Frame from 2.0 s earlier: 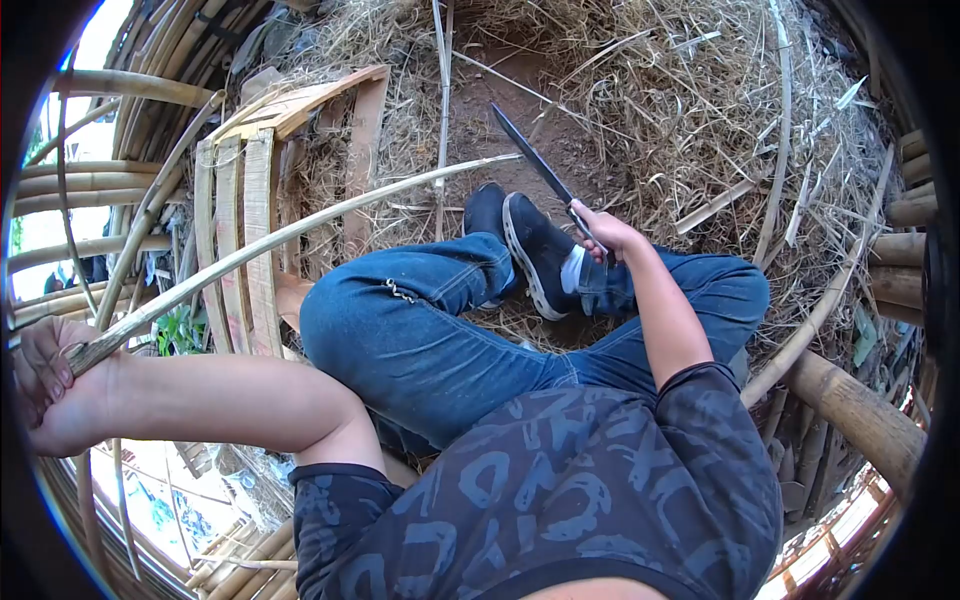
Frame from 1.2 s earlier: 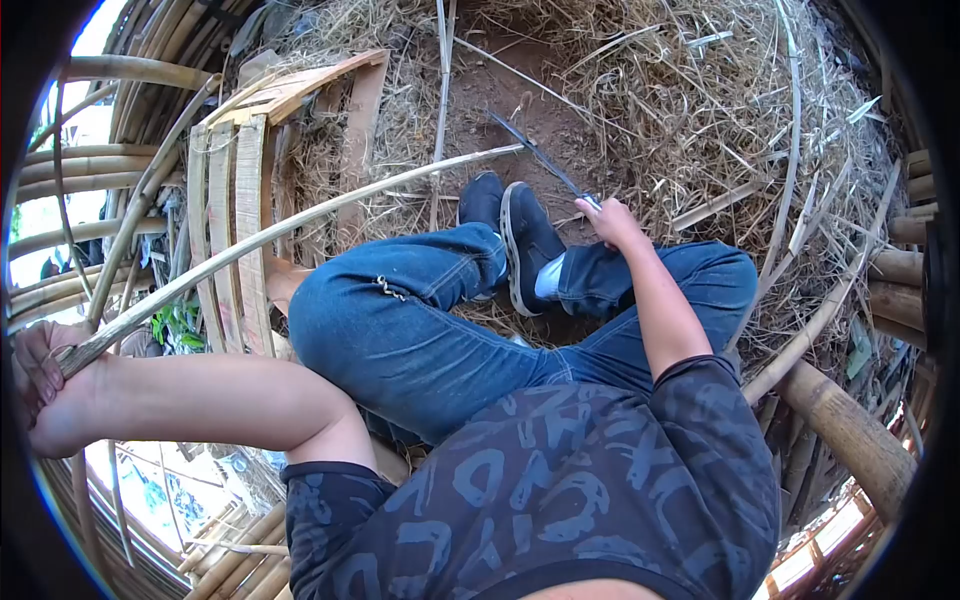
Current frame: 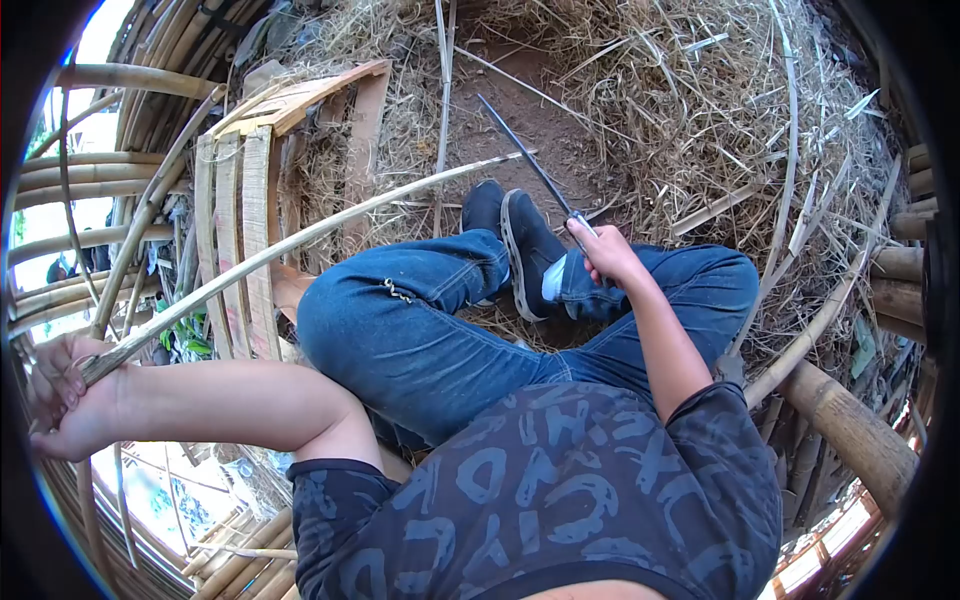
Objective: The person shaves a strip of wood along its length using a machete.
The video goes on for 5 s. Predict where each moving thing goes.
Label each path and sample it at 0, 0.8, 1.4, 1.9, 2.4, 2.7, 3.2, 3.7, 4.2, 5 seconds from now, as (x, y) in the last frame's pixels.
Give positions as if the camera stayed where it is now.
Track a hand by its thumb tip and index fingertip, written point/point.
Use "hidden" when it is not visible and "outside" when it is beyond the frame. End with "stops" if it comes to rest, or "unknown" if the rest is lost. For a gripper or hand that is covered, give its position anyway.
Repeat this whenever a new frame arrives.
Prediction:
long thin bamboo strip: (288, 244) (502, 223) (530, 298) (579, 284) (553, 257) (581, 265) (627, 258) (627, 250) (625, 238) (636, 243)
machete with dark blade: (543, 175) (632, 171) (625, 213) (582, 218) (630, 234) (727, 270) (590, 212) (624, 221) (682, 181) (614, 180)
right hand: (569, 223)/(586, 259) (643, 274)/(644, 300) (623, 295)/(619, 323) (608, 350)/(606, 359) (629, 329)/(614, 359) (701, 333)/(658, 351) (610, 311)/(621, 328) (629, 325)/(634, 347) (670, 268)/(674, 294) (633, 299)/(651, 299)

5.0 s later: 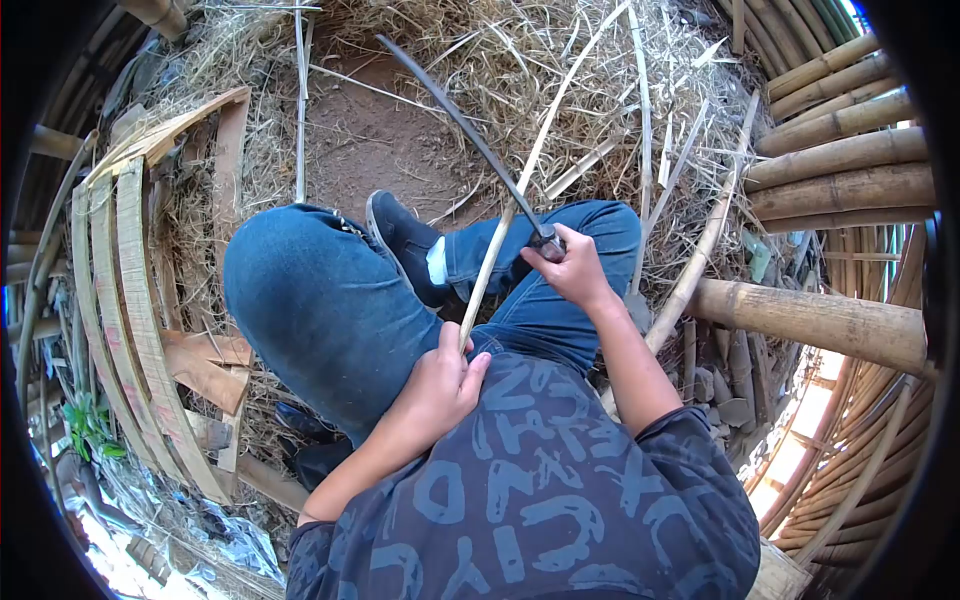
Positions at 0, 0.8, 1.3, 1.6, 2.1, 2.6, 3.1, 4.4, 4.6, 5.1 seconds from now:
long thin bamboo strip: (519, 190) (443, 213) (440, 200) (432, 206) (421, 198) stops
machete with dark blade: (483, 147) (413, 119) (361, 124) (338, 126) (399, 100) (410, 88) (398, 83) (381, 88) (344, 128) (352, 117)
left hand: (483, 355)/(465, 349) (382, 413)/(357, 417) (376, 388)/(352, 396) (374, 391)/(350, 397) (366, 398)/(344, 403) (369, 399)/(340, 399) (363, 396)/(339, 395) (368, 395)/(340, 396) stops
right hand: (527, 252)/(543, 249) (477, 234)/(498, 256) (463, 222)/(489, 220) (458, 224)/(481, 207) (463, 179)/(492, 177) (470, 165)/(503, 166) (464, 167)/(494, 169) (464, 169)/(497, 174) (460, 190)/(484, 179) (451, 184)/(479, 187)

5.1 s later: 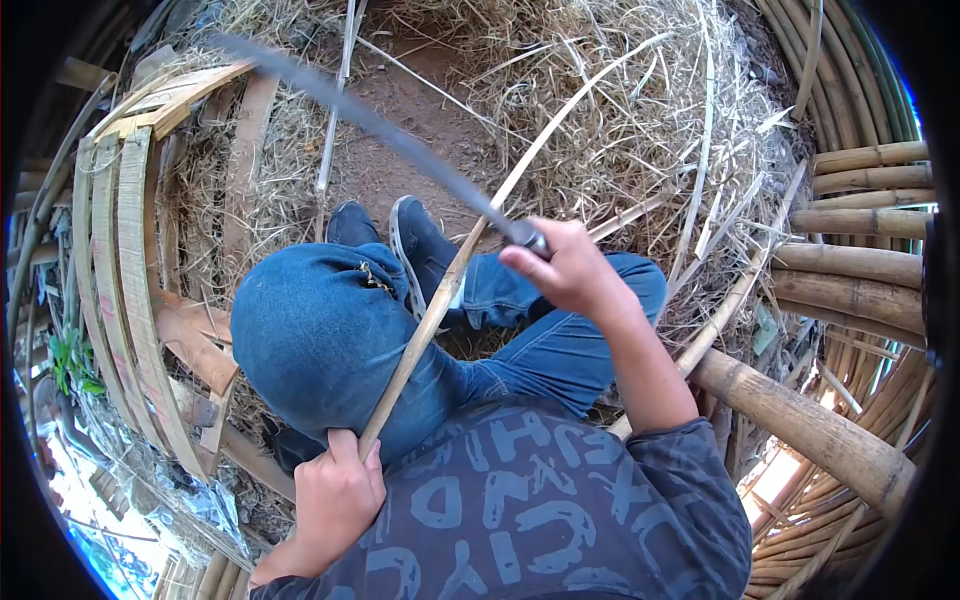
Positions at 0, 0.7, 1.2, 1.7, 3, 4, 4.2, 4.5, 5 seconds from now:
machete with dark blade: (398, 139) (561, 106) (397, 139) (390, 150) (496, 85) (478, 91) (466, 105) (502, 89) (538, 103)
right hand: (499, 254)/(526, 254) (569, 223)/(586, 234) (502, 267)/(525, 260) (504, 260)/(525, 254) (550, 180)/(566, 210) (530, 182)/(550, 205) (530, 183)/(548, 201) (536, 175)/(559, 199) (564, 173)/(585, 204)

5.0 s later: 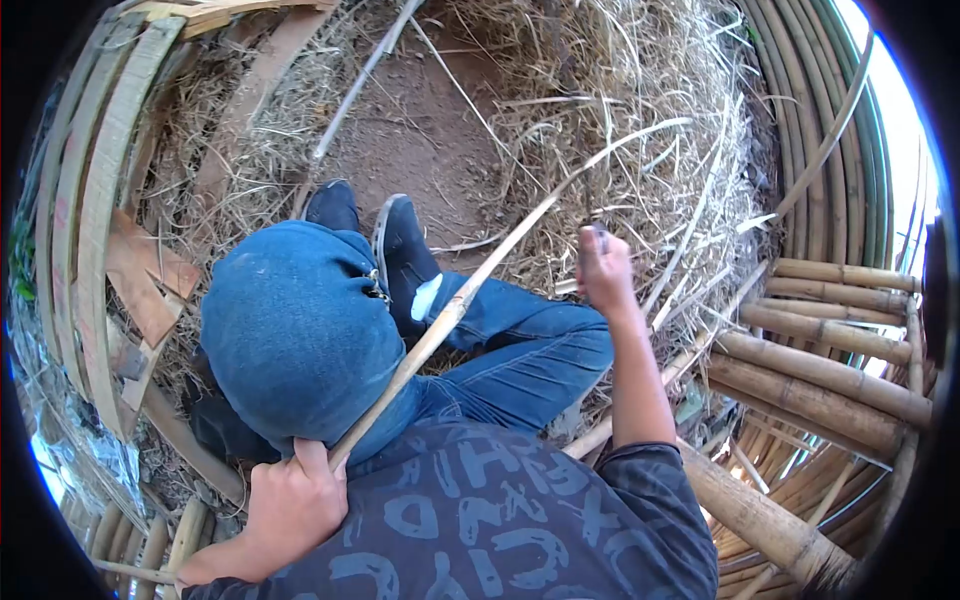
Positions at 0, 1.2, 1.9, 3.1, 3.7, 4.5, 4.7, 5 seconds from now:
long thin bamboo strip: (477, 280) (458, 276) (470, 278) (481, 282) (501, 282) (477, 275) (476, 280) (467, 278)
machete with dark blade: (578, 157) (501, 139) (440, 140) (403, 158) (464, 179) (469, 169) (473, 150) (499, 162)
left hand: (343, 465)/(311, 454) (345, 463)/(314, 453) (344, 464)/(311, 453) (354, 471)/(320, 460) (355, 469)/(334, 491) (349, 462)/(330, 481) (347, 458)/(327, 480) (342, 460)/(322, 479)
right hand: (580, 230)/(584, 262) (538, 235)/(546, 247) (510, 249)/(530, 253) (489, 293)/(510, 289) (512, 298)/(511, 314) (523, 261)/(535, 274) (520, 259)/(535, 278) (547, 252)/(558, 271)

